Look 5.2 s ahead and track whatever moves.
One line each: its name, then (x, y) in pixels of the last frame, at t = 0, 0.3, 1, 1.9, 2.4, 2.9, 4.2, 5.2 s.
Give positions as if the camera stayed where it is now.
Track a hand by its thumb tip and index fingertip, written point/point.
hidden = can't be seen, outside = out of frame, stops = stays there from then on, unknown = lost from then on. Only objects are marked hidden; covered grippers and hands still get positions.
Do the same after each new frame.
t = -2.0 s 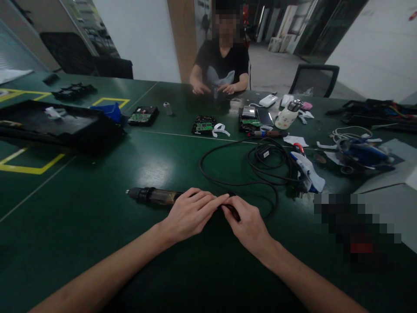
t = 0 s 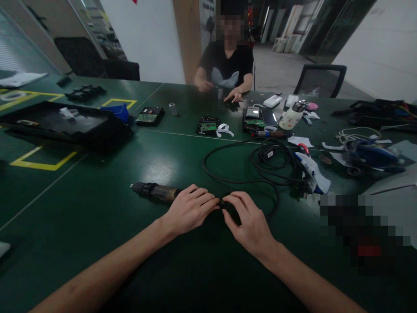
black corded electric screwdriver: (173, 195) (119, 188) (105, 184) (173, 192) (172, 196) (177, 201) stops
left hand: (216, 206)/(219, 199) (162, 193)/(165, 188) (165, 185)/(158, 188) (205, 205)/(207, 188) (205, 207)/(207, 189) (217, 210)/(224, 200) (220, 211)/(222, 203) (219, 212)/(223, 203)
right hand: (228, 209)/(222, 201) (232, 209)/(224, 199) (233, 211)/(223, 203) (235, 224)/(227, 216) (228, 212)/(226, 210) (231, 209)/(227, 204) (234, 209)/(229, 207) (232, 212)/(227, 208)

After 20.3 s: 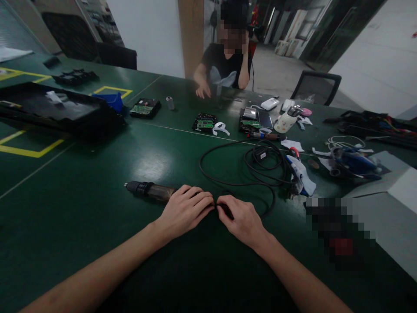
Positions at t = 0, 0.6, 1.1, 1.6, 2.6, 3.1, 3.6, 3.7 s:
black corded electric screwdriver: (169, 194) (169, 195) (169, 194) (168, 194) (44, 176) (91, 184) (168, 207) (168, 207)
left hand: (210, 207)/(214, 200) (211, 208)/(215, 201) (211, 208)/(214, 200) (212, 207)/(214, 199) (92, 177)/(105, 168) (140, 183)/(143, 179) (207, 230)/(214, 218) (206, 229)/(213, 218)

